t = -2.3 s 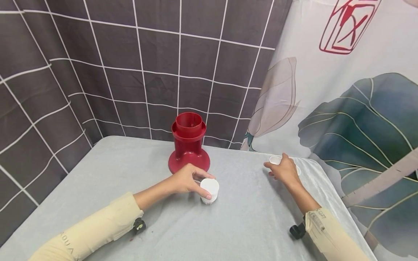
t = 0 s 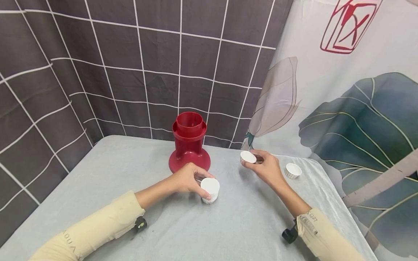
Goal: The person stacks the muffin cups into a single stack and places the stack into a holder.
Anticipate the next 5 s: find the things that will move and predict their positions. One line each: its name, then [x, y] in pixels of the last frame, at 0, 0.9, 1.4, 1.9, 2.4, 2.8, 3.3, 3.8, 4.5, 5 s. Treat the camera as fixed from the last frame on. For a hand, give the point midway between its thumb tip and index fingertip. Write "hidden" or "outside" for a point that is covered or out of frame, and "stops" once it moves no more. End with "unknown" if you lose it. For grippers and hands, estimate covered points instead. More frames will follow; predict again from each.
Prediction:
white muffin cup: [248, 159] [237, 162] [229, 164] [222, 168] [213, 179] [211, 183] [210, 187] stops
right hand: [249, 157] [238, 161] [230, 163] [222, 167] [212, 178] [211, 183] [210, 187] stops

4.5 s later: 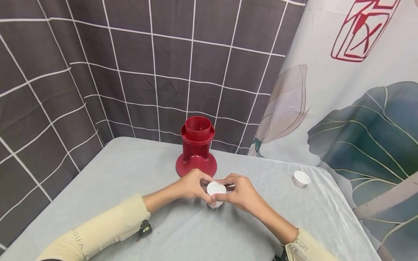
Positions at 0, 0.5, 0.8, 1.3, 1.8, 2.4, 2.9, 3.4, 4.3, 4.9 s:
right hand: [217, 193] [218, 192] [217, 192] [219, 192] [228, 190] [236, 186] [239, 184] [241, 183] [253, 176] [263, 171]

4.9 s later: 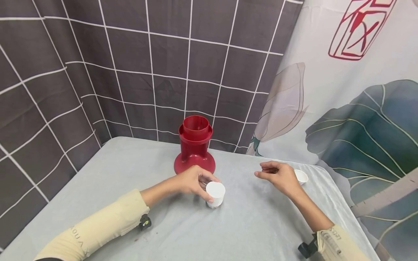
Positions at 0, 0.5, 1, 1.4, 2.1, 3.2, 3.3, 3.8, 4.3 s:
white muffin cup: [301, 177] [301, 177] [301, 177] [301, 177] [301, 177] [297, 176] [296, 176] [287, 173] [277, 170]
right hand: [261, 170] [270, 167] [281, 166] [290, 167] [303, 170] [303, 174] [302, 173] [291, 170] [279, 168]

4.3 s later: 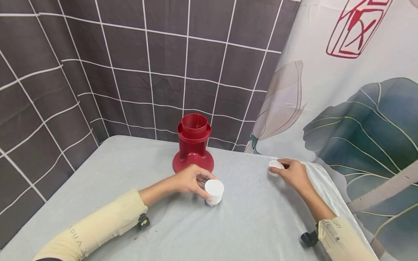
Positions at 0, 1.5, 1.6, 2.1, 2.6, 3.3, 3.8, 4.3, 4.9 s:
white muffin cup: [276, 168] [247, 166] [246, 166] [237, 167] [230, 171] [220, 180] [216, 186] stops
right hand: [277, 166] [247, 164] [245, 164] [236, 166] [228, 170] [217, 179] [214, 186] [214, 189] [215, 189]

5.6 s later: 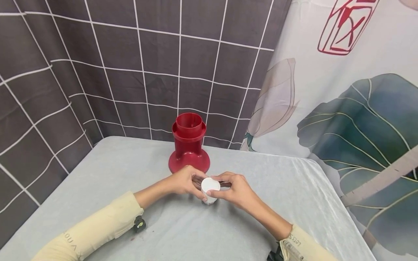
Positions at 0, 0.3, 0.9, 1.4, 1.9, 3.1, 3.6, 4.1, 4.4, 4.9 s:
stack of white muffin cups: [210, 194] [209, 194] [210, 193] [210, 190] [209, 181] [202, 150] [199, 137] [196, 122] [195, 118] [191, 111]
white muffin cup: [210, 187] [210, 186] [211, 187] [210, 183] [209, 173] [202, 142] [200, 127] [196, 113] [194, 107] [190, 101]
left hand: [212, 192] [212, 193] [212, 192] [212, 189] [210, 179] [201, 145] [198, 131] [195, 116] [194, 111] [189, 102]
right hand: [212, 187] [211, 187] [213, 188] [214, 184] [212, 176] [205, 143] [204, 128] [201, 113] [199, 107] [196, 102]

